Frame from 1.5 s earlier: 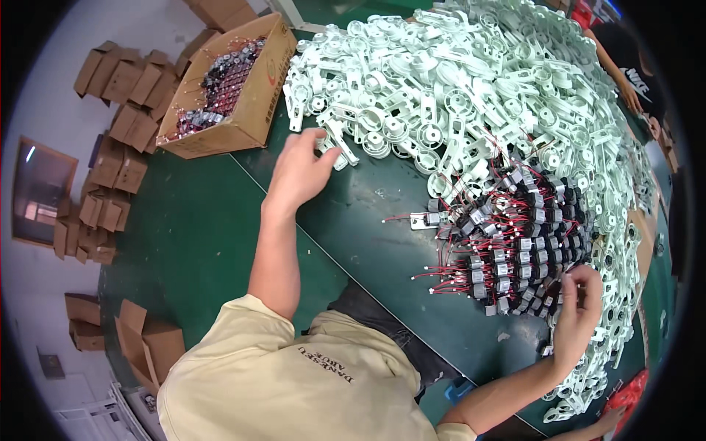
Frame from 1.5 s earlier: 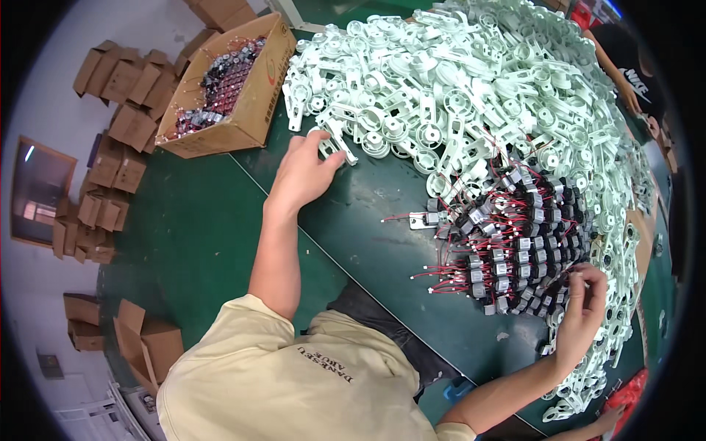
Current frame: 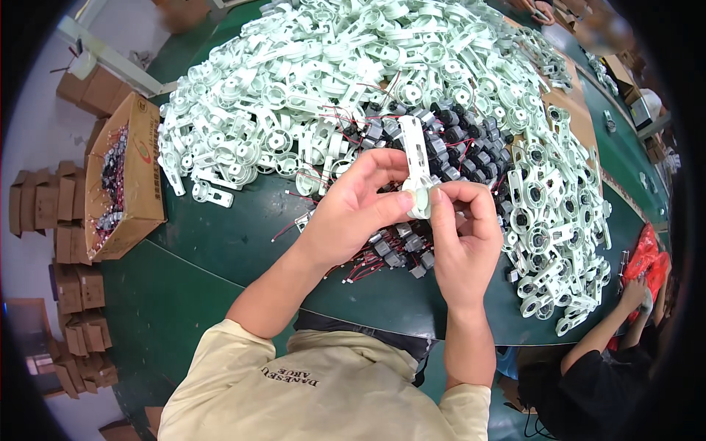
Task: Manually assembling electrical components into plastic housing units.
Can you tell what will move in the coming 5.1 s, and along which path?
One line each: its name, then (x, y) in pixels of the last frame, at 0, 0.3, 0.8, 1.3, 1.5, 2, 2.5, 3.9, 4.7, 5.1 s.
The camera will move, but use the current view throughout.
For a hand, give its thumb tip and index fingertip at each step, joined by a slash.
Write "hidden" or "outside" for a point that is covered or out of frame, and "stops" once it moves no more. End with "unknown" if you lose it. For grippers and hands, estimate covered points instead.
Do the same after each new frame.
pale green plastic housing: (416, 165) (423, 169) (407, 172) (410, 172) (392, 153) (419, 170) (411, 163) (431, 183) (434, 175) (522, 156)
small motor with red wires: (463, 215) (460, 218) (456, 218) (458, 219) (436, 207) (435, 200) (419, 193) (428, 211) (418, 204) (518, 175)
left hand: (407, 197)/(410, 162) (411, 207)/(418, 177) (413, 204)/(418, 175) (413, 204)/(418, 172) (387, 175)/(389, 149) (408, 205)/(416, 173) (412, 205)/(420, 165) (410, 213)/(425, 186) (417, 215)/(413, 186) (399, 187)/(389, 145)
right hand: (435, 197)/(439, 195) (433, 195)/(441, 193) (430, 197)/(437, 190) (429, 200)/(438, 190) (431, 208)/(442, 188) (424, 211)/(439, 188) (422, 210)/(433, 192) (433, 203)/(442, 187) (421, 206)/(429, 185) (521, 178)/(526, 167)

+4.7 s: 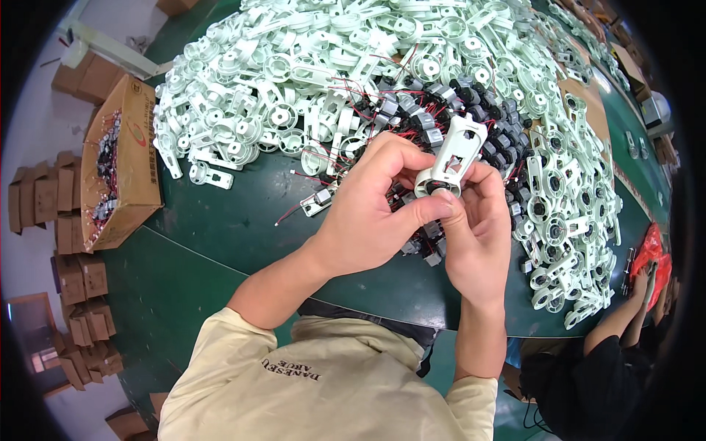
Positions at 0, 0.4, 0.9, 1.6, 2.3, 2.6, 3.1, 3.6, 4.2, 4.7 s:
pale green plastic housing: (452, 158) (547, 144) hidden hidden hidden hidden hidden hidden hidden hidden
small motor with red wires: (439, 189) (542, 164) hidden hidden hidden hidden hidden hidden hidden hidden
pale green plastic housing: hidden hidden hidden hidden (422, 143) (443, 147) (440, 152) (437, 155) (432, 155) (409, 135)
small motor with red wires: hidden hidden hidden (550, 200) (473, 211) (479, 211) (476, 211) (475, 212) (472, 209) (460, 201)
left hand: (438, 201)/(434, 169) (420, 170)/(410, 123) (282, 91)/(280, 76) (276, 86)/(284, 50) (423, 168)/(430, 153) (430, 189)/(443, 158) (441, 199)/(439, 155) (440, 203)/(439, 155) (439, 204)/(437, 157) (415, 155)/(414, 132)
right hand: (443, 191)/(452, 169) (546, 167)/(550, 156) (512, 191)/(509, 177) (571, 170)/(565, 152) (440, 188)/(449, 183) (449, 184)/(460, 184) (446, 185)/(456, 187) (446, 186)/(456, 189) (449, 183)/(451, 185) (446, 201)/(455, 179)

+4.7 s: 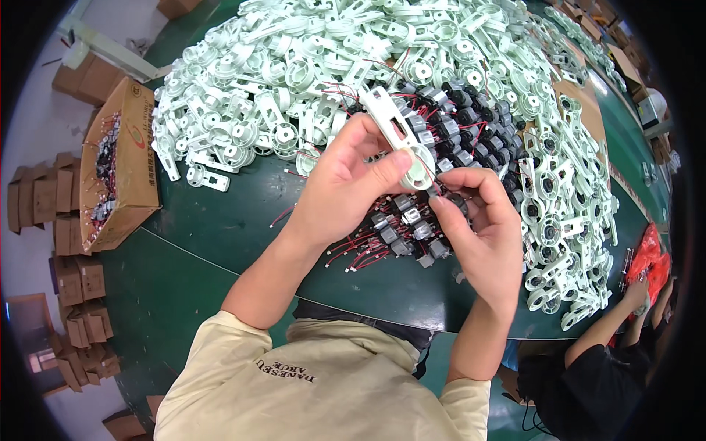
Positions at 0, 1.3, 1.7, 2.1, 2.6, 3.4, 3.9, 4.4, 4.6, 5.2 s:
pale green plastic housing: (398, 137) (442, 147) (429, 149) (419, 157) (425, 153) (472, 173) (442, 151) (438, 148) (573, 146) hidden
small motor with red wires: (450, 202) (445, 185) (424, 180) (419, 185) (419, 182) (447, 199) (431, 186) (431, 184) (566, 161) hidden
left hand: (404, 157)/(404, 134) (428, 190)/(436, 164) (424, 195)/(428, 137) (423, 194)/(428, 152) (423, 186)/(424, 142) (434, 209)/(444, 170) (436, 204)/(426, 159) (423, 196)/(407, 155) (307, 97)/(292, 77) (279, 112)/(275, 105)
right hand: (436, 202)/(446, 179) (437, 200)/(454, 176) (442, 190)/(452, 167) (438, 192)/(442, 178) (439, 189)/(443, 174) (460, 191)/(465, 166) (432, 197)/(443, 165) (433, 189)/(444, 165) (566, 177)/(580, 170) (490, 211)/(495, 206)

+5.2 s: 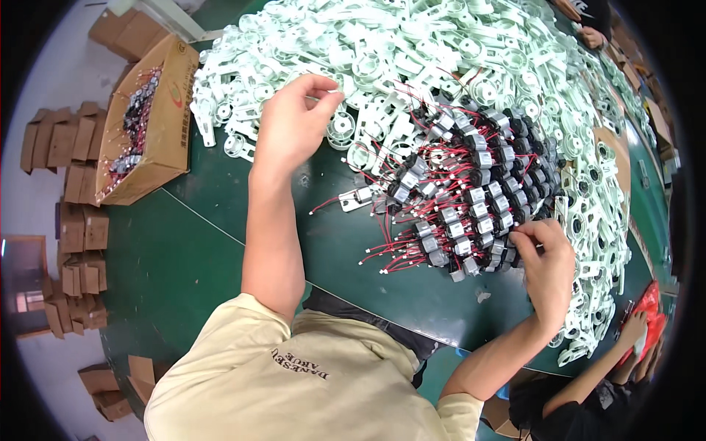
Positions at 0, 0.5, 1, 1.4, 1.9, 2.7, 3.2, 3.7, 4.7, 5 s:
pale green plastic housing: (372, 141) (372, 141) (373, 128) (465, 161) (483, 180) (472, 175) (462, 147) (485, 170) (468, 172) (471, 168)
small motor with red wires: (518, 237) (576, 251) (505, 228) (505, 238) (507, 242) (504, 235) (467, 225) (486, 209) (482, 204) (476, 198)
left hand: (337, 97)/(331, 90) (343, 134)/(339, 105) (396, 139)/(389, 128) (457, 199)/(466, 139) (473, 218)/(486, 180) (467, 204)/(475, 178) (460, 162)/(461, 142) (466, 202)/(474, 172) (474, 213)/(491, 174) (473, 209)/(487, 167)
right hand: (521, 237)/(526, 234) (605, 226)/(596, 213) (513, 214)/(510, 201) (477, 210)/(486, 212) (482, 209)/(494, 218) (480, 213)/(489, 206) (467, 229)/(474, 204) (470, 218)/(491, 199) (487, 213)/(500, 192) (488, 208)/(494, 195)

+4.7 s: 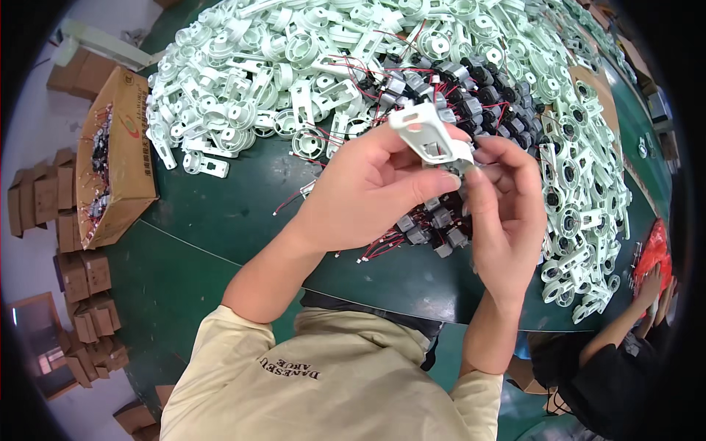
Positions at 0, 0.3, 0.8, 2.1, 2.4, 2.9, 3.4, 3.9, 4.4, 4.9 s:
pale green plastic housing: (432, 138) (436, 132) (454, 119) (469, 154) (592, 138) hidden hidden hidden hidden hidden
small motor with red wires: (455, 171) (447, 164) (453, 155) (442, 174) (586, 156) hidden hidden hidden hidden hidden
pale green plastic housing: (304, 119) (304, 119) (304, 119) (304, 119) (301, 111) (294, 98) (396, 118) (446, 139) (450, 135) (450, 132)
small motor with red wires: hidden hidden hidden hidden hidden (528, 184) (549, 207) (506, 208) (509, 203) (492, 204)
left hand: (446, 183)/(458, 135) (444, 178)/(453, 128) (444, 163)/(446, 127) (449, 181)/(443, 157) (316, 77)/(311, 68) (299, 89)/(288, 100) (374, 101)/(398, 99) (429, 146)/(448, 134) (444, 181)/(448, 131) (446, 188)/(451, 146)
right hand: (464, 179)/(474, 153) (463, 174)/(467, 158) (471, 169)/(474, 157) (448, 179)/(465, 154) (590, 173)/(600, 164) (534, 183)/(535, 174) (549, 178)/(553, 171) (514, 175)/(521, 153) (472, 179)/(481, 164) (461, 171)/(473, 166)

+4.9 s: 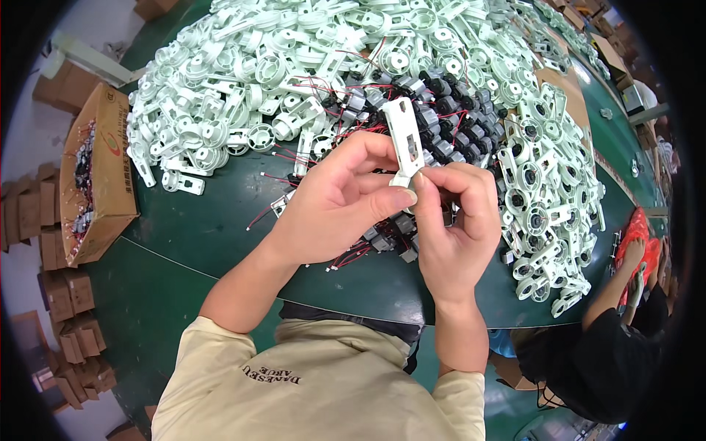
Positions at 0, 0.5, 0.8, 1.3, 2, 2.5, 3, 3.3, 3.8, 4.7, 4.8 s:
pale green plastic housing: (406, 143) (401, 153) (404, 153) (381, 136) (365, 125) (363, 123) (403, 146) (410, 149) (380, 140) (401, 150) (404, 149)
small motor with red wires: (450, 207) (453, 201) (455, 204) (430, 191) (420, 192) (403, 211) (427, 181) (428, 180) (393, 169) (402, 184) (406, 183)
left hand: (403, 196)/(407, 156) (406, 197)/(407, 162) (411, 197)/(410, 161) (388, 171)/(384, 132) (371, 156)/(366, 120) (366, 150)/(362, 114) (401, 197)/(399, 150) (402, 197)/(406, 157) (398, 183)/(409, 143) (403, 187)/(416, 157) (405, 186)/(416, 158)
right hand: (419, 179)/(429, 173) (419, 182)/(425, 178) (427, 184)/(430, 178) (418, 193)/(426, 168) (414, 198)/(414, 167) (419, 209)/(412, 178) (424, 201)/(440, 162) (419, 191)/(442, 162) (434, 186)/(448, 162) (422, 191)/(426, 164) (422, 191)/(426, 164)

